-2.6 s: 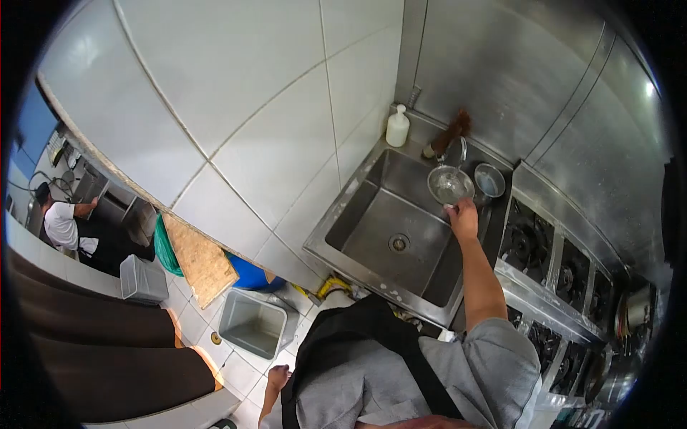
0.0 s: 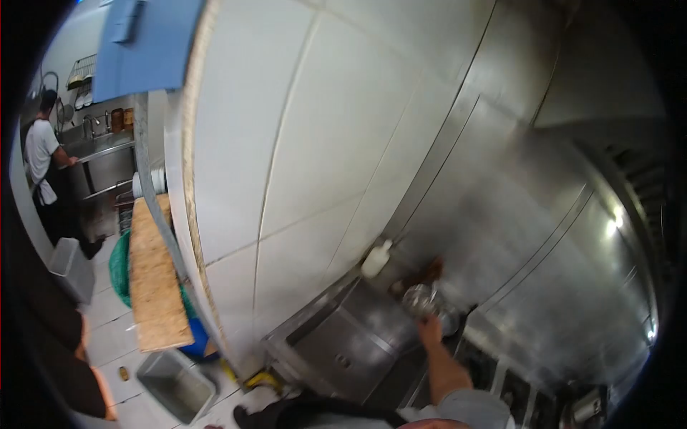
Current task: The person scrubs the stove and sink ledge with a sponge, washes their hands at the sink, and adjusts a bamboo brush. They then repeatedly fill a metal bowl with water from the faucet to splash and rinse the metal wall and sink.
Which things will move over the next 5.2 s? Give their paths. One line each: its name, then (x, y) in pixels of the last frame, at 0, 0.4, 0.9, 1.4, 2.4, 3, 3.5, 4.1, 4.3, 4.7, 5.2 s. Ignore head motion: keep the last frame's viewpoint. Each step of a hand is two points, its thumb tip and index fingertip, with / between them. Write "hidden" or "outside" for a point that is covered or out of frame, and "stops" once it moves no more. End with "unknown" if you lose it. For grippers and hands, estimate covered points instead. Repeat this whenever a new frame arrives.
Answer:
shiny metal bowl: (422, 301) (426, 299) hidden hidden (443, 260) (424, 311) (427, 312) (428, 308) (426, 305) (398, 292) (335, 304)
left hand: (222, 424)/(221, 424) (233, 410)/(232, 412) unknown

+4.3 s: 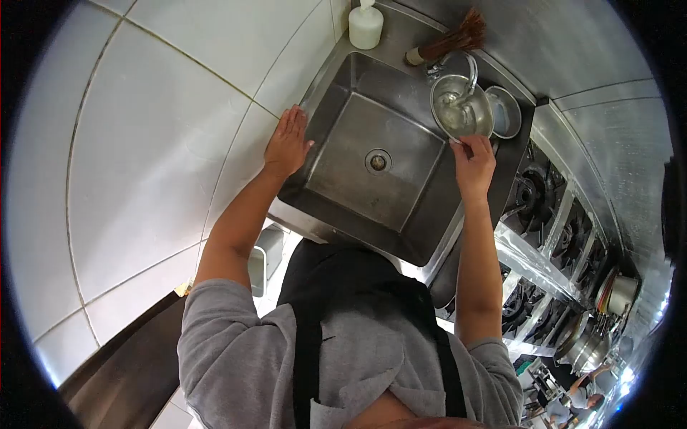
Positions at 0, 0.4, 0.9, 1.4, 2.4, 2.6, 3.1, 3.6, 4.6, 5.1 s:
shiny metal bowl: (462, 107) (404, 87) (273, 175) (319, 269) (436, 114) (439, 108) (446, 116) (425, 119) (439, 123) (432, 231)
left hand: (313, 140)/(304, 113) (346, 82)/(339, 61) (285, 133)/(298, 127) (323, 233)/(303, 208) (319, 229)/(305, 199) (322, 225)/(308, 201) (426, 101)/(429, 102) (416, 98)/(417, 102) (421, 89)/(425, 101) (449, 108)/(451, 112)
right hand: (457, 144)/(464, 140) (412, 119)/(419, 114) (297, 191)/(303, 178) (335, 285)/(333, 273) (426, 138)/(436, 137) (430, 141)/(436, 136) (437, 150)/(440, 145) (445, 85)/(442, 85) (435, 160)/(440, 153) (411, 269)/(421, 260)

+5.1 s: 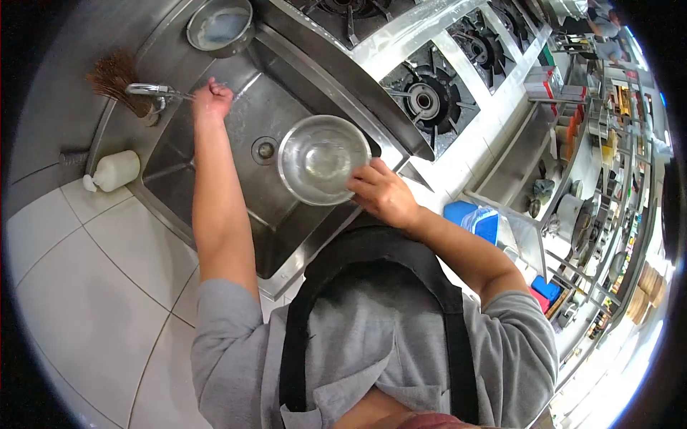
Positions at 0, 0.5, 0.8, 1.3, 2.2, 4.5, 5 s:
shiny metal bowl: (323, 160) (351, 118) (269, 43) (193, 130) (203, 124) hidden hidden
left hand: (208, 80)/(212, 79) (201, 135)/(202, 140) (227, 228)/(232, 231) (352, 325)/(351, 323) (420, 322)/(425, 316) unknown
right hand: (361, 198)/(353, 187) (368, 146)/(377, 144) (288, 53)/(306, 59) (221, 140)/(220, 125) (225, 130)/(222, 117) unknown

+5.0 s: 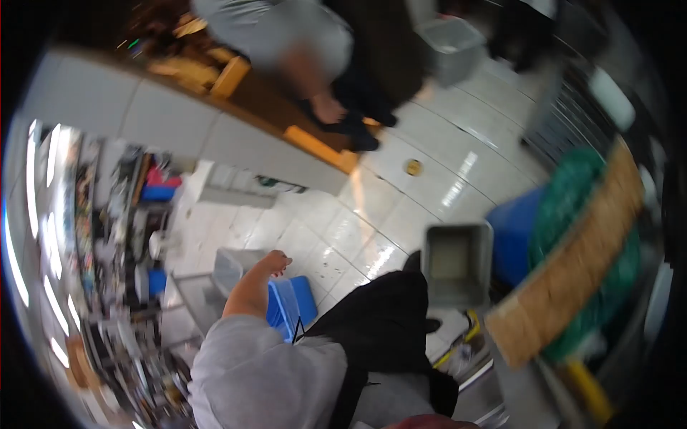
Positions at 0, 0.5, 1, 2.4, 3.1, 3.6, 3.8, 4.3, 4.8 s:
shiny metal bowl: hidden outside outside (435, 382) (408, 378) (429, 362) (436, 333) (455, 264) (462, 218)
left hand: (291, 261)/(288, 265) (340, 312)/(338, 306) (317, 312)/(314, 310) (252, 300)/(254, 297) (263, 302)/(263, 299) (301, 288)/(301, 286) (311, 271)/(313, 268) (280, 259)/(274, 257) (287, 213)/(282, 207)
right hand: (542, 417)/(535, 423) outside outside (415, 384)/(418, 385) (388, 382)/(393, 382) (405, 375)/(409, 375) (417, 355)/(422, 352) (437, 293)/(442, 287) (444, 247)/(448, 242)

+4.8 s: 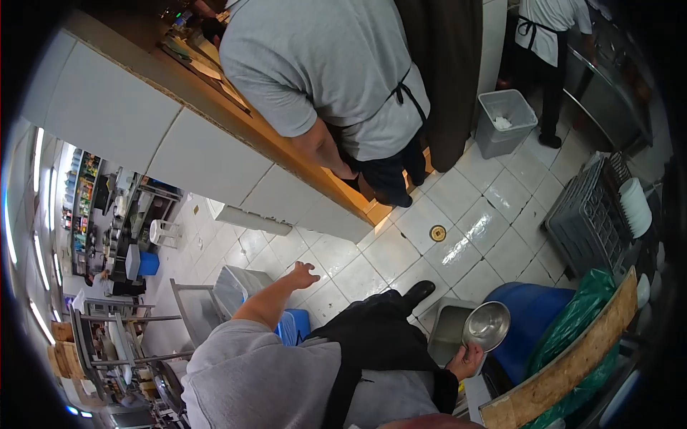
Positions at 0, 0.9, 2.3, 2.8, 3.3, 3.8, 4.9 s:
shiny metal bowl: (486, 327) (455, 387) outside outside outside outside outside
left hand: (320, 278)/(314, 267) (352, 284)/(351, 279) (354, 368)/(353, 361) outside outside (366, 420)/(362, 415) (363, 388)/(359, 385)
right hand: (465, 349)/(469, 345) (426, 402)/(433, 402) outside outside outside outside outside

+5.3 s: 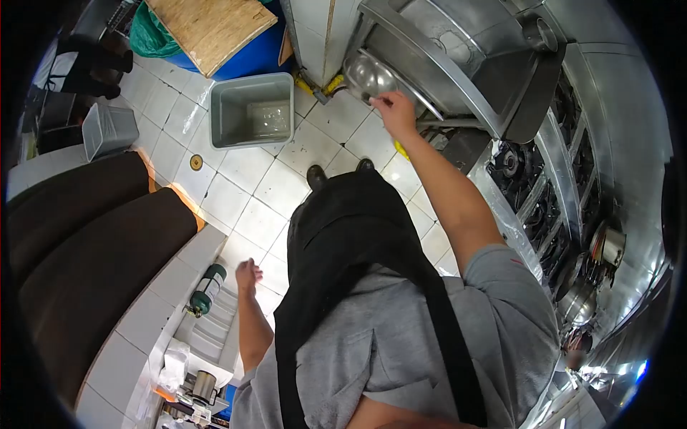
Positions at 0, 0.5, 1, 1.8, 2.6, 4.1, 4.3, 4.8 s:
shiny metal bowl: (370, 79) (444, 122) (422, 117) (414, 120) (429, 133) (520, 29) (520, 31) (488, 72)
left hand: (251, 258)/(255, 262) (258, 257)/(260, 260) (253, 248)/(254, 251) (253, 241)/(254, 242) (258, 233)/(256, 234) (303, 170)/(299, 177) (299, 160)/(300, 164) (274, 162)/(271, 167)
right hand: (375, 102)/(381, 100) (437, 141)/(444, 141) (419, 135)/(425, 135) (407, 141)/(413, 142) (425, 152)/(426, 157) (512, 29)/(516, 31) (514, 32)/(518, 34) (479, 99)/(484, 98)

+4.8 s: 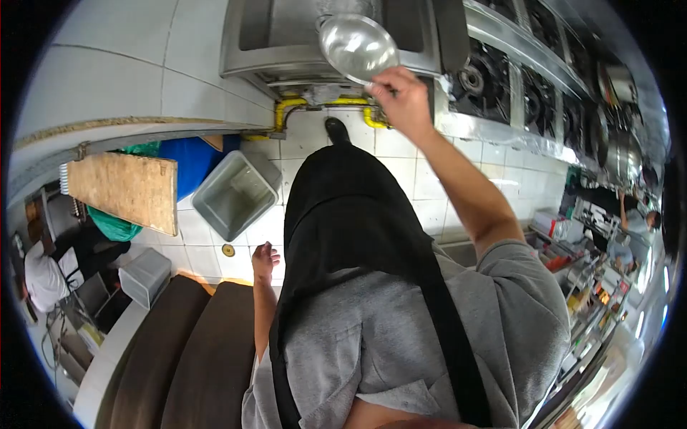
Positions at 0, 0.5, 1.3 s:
shiny metal bowl: (359, 49) (409, 111) (364, 33)
left hand: (269, 243)/(272, 245) (272, 276)/(272, 276) (268, 232)/(269, 235)
right hand: (371, 87)/(376, 80) (401, 128)/(404, 131) (373, 67)/(380, 62)

